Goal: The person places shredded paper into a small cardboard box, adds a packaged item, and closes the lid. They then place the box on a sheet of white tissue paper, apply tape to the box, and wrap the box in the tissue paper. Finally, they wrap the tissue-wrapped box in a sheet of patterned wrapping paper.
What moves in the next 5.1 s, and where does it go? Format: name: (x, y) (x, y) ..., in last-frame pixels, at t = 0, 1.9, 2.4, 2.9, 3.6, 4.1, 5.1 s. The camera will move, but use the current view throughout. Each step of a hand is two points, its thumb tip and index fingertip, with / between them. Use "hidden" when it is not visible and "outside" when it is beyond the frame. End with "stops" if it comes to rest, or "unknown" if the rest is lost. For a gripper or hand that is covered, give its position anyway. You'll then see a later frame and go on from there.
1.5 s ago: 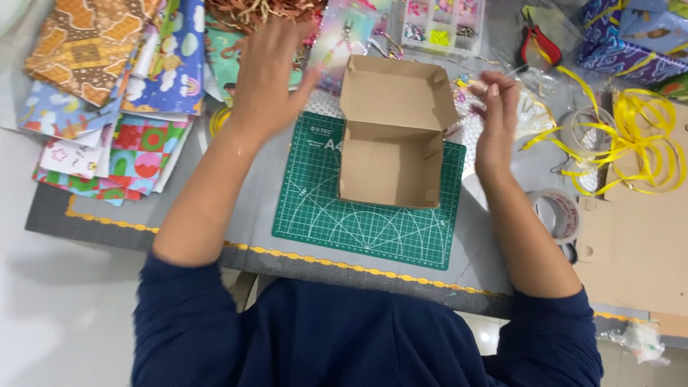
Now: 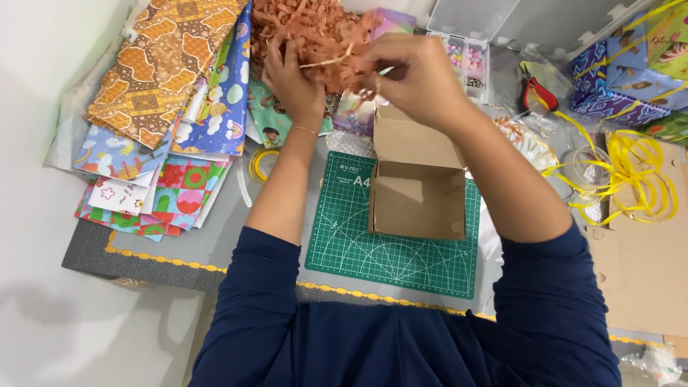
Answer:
handful of brown shredded paper: (349, 67) (416, 216) (421, 212) (425, 214) (425, 214) (425, 214) hidden
handful of brown shredded paper: hidden hidden hidden (351, 91) (455, 113) (460, 193) (429, 199)
right hand: (360, 76)/(357, 74) (483, 279)/(496, 244) (461, 225)/(465, 222) (331, 122)/(354, 51) (457, 92)/(466, 101) (464, 185)/(444, 159) (377, 144)/(394, 71)

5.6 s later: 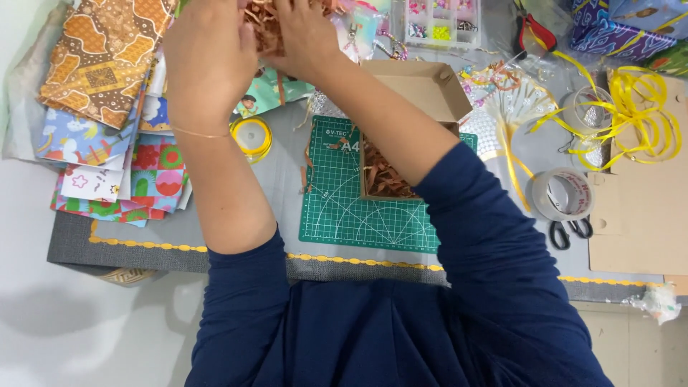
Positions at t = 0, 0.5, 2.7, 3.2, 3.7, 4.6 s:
handful of brown shredded paper: (269, 24) (310, 33) (367, 163) (384, 157) (385, 154) (365, 155)
left hand: (236, 24)/(238, 7) (276, 21)/(268, 17) (289, 39)/(271, 53) (289, 52)/(321, 40) (347, 31)/(340, 36) (282, 46)/(306, 24)
right hand: (258, 56)/outside (338, 11)/(350, 37) (389, 174)/(384, 179) (423, 142)/(403, 140) (392, 80)/(388, 70) (376, 145)/(372, 149)

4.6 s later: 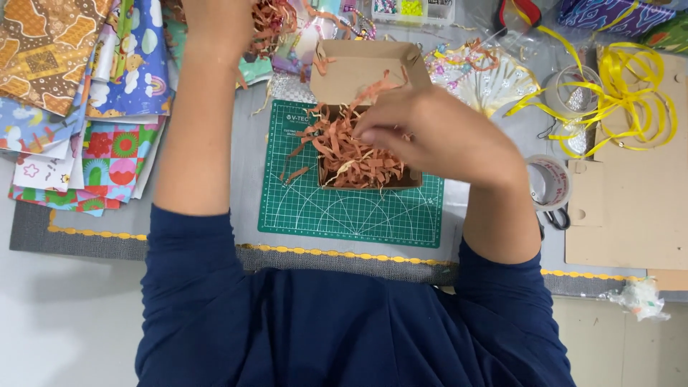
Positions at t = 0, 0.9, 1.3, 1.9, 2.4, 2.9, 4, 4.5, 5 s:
handful of brown shredded paper: (355, 148) (368, 155) (373, 155) (363, 150) (362, 151) (382, 153) (375, 158) stops
left hand: (267, 27)/(292, 2) (355, 123)/(359, 125) (347, 159)/(347, 163) (307, 201)/(292, 107) (299, 158)/(308, 146) (360, 146)/(366, 143) (342, 133)/(334, 98) (329, 136)/(316, 105) (323, 132)/(319, 112)
right hand: (364, 139)/(361, 142) (388, 156)/(382, 163) (401, 170)/(397, 171) (364, 102)/(360, 82) (366, 178)/(351, 176) (438, 114)/(403, 113) (447, 139)/(442, 126) (440, 168)/(440, 162) (422, 135)/(407, 131)

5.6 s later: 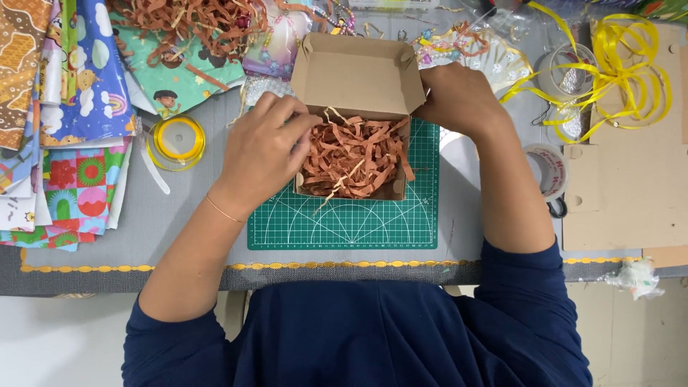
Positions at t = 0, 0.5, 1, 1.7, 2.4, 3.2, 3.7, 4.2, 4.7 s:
small brown cardboard box: (355, 123) (355, 123) (355, 123) (355, 123) (355, 123) (355, 123) (355, 123) (370, 111) (403, 142)
handful of brown shredded paper: (354, 158) (354, 158) (351, 156) (354, 153) (359, 148) (348, 145) (350, 147) (369, 144) (394, 177)
left hand: (305, 128)/(315, 122) (312, 135)/(317, 127) (334, 221)/(313, 193) (329, 158)/(333, 158) (356, 207)/(349, 176) (350, 189)/(346, 176) (354, 191)/(352, 174) (360, 199)/(361, 185) (378, 220)/(367, 210)
right hand: (421, 109)/(424, 101) (440, 97)/(441, 96) (400, 169)/(430, 167) (405, 155)/(413, 155) (413, 161)/(408, 154) (365, 154)/(351, 131) (357, 148)/(341, 135) (504, 47)/(475, 9) (528, 9)/outside

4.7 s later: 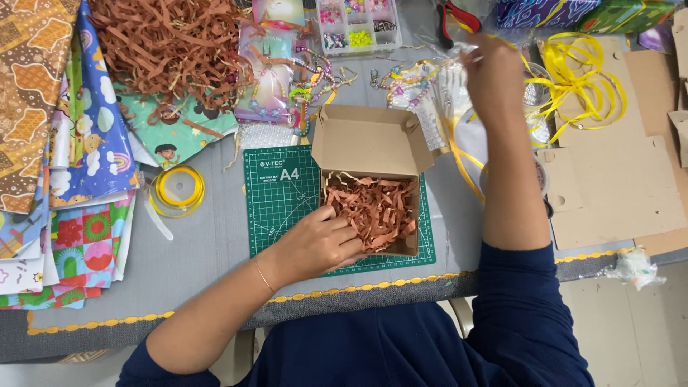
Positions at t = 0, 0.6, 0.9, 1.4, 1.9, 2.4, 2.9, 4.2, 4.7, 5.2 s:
small brown cardboard box: (371, 183) (355, 194) (346, 190) (331, 173) stops
handful of brown shredded paper: (372, 212) (366, 215) (359, 211) (339, 218) (339, 211) (341, 205) (341, 204) (344, 195) stops
left hand: (364, 254)/(352, 245) (358, 256)/(343, 249) (354, 243)/(360, 232) (326, 259)/(306, 230) (336, 263)/(323, 218) (345, 260)/(323, 220) (348, 266)/(328, 237) (287, 218)/(282, 155) (301, 211)/(300, 153) (272, 191)/(276, 138)
right hand: (466, 57)/(460, 45) (301, 82)/(302, 79) (292, 76)/(290, 74) (355, 199)/(346, 192) (340, 281)/(347, 240) (352, 248)/(347, 224) (358, 229)/(336, 192) unknown

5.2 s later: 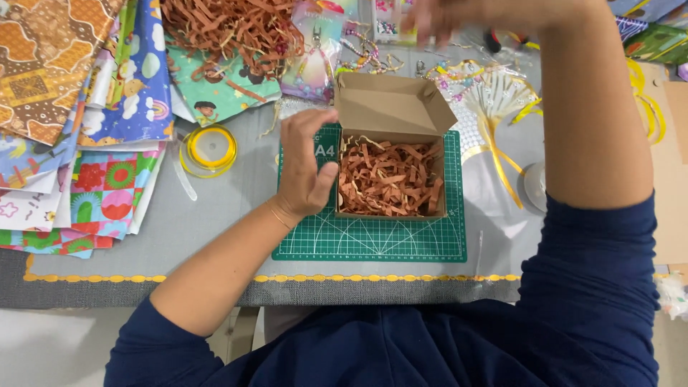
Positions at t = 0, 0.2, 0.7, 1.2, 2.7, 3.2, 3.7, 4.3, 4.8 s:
cream crinkled paper strands: hidden hidden hidden hidden (480, 126) (368, 166) (383, 175) (399, 169) (399, 169)
left hand: (330, 162)/(335, 116) (330, 156)/(333, 112) (345, 157)/(359, 154) (352, 162)/(365, 157) (352, 157)/(371, 135) (359, 157)/(371, 141) (352, 153)/(364, 165) (347, 151)/(357, 160) (342, 150)/(353, 161)
right hand: (418, 19)/(416, 36) (406, 159)/(387, 162) unknown

